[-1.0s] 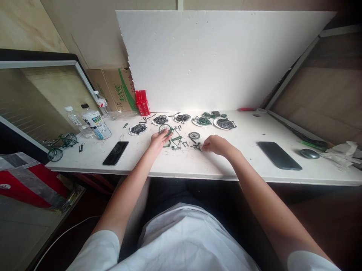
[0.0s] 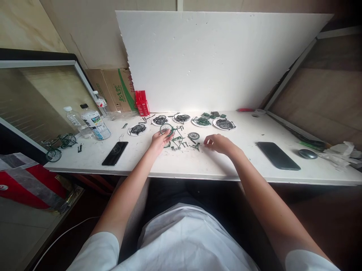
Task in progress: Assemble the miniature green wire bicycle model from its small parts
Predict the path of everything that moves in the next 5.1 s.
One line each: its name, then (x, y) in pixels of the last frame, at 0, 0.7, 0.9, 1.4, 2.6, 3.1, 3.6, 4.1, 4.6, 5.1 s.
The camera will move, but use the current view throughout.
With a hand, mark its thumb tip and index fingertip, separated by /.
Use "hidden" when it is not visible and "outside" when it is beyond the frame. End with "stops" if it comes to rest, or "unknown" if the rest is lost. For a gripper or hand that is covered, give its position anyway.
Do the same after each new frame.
miniature green bicycle frame with wheel: (173, 136) (173, 136) (173, 136) (174, 135) (179, 135) stops
left hand: (170, 130)/(169, 130) (170, 130)/(169, 130) (170, 129)/(168, 129) (171, 129)/(169, 129) (179, 133)/(177, 133) stops
right hand: (207, 145)/(205, 146) (201, 143)/(202, 145) (198, 141)/(198, 142) (188, 151)/(187, 152) (185, 141)/(187, 145) (186, 143)/(187, 146) stops

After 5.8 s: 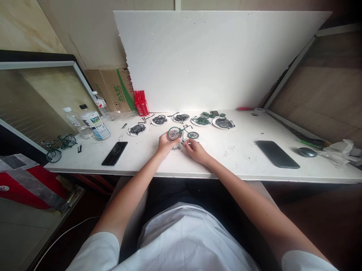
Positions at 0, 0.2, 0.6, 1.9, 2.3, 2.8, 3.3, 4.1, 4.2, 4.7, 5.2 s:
miniature green bicycle frame with wheel: (180, 134) (181, 134) (180, 135) (181, 137) (181, 137) (180, 137) (183, 137) (183, 138) (183, 138) (183, 138) (167, 132)
left hand: (183, 139)/(180, 133) (184, 139)/(180, 133) (184, 139)/(180, 134) (177, 134)/(175, 136) (179, 134)/(177, 134) (181, 137)/(179, 135) (182, 140)/(182, 138) (185, 140)/(184, 138) (185, 140)/(184, 138) (185, 140)/(185, 137) (167, 128)/(165, 128)
right hand: (184, 143)/(186, 146) (184, 144)/(186, 147) (182, 145)/(184, 148) (182, 149)/(177, 140) (181, 150)/(177, 143) (184, 144)/(180, 139) (184, 143)/(183, 141) (185, 143)/(185, 143) (185, 143)/(185, 143) (185, 143)/(184, 142) (190, 137)/(189, 137)

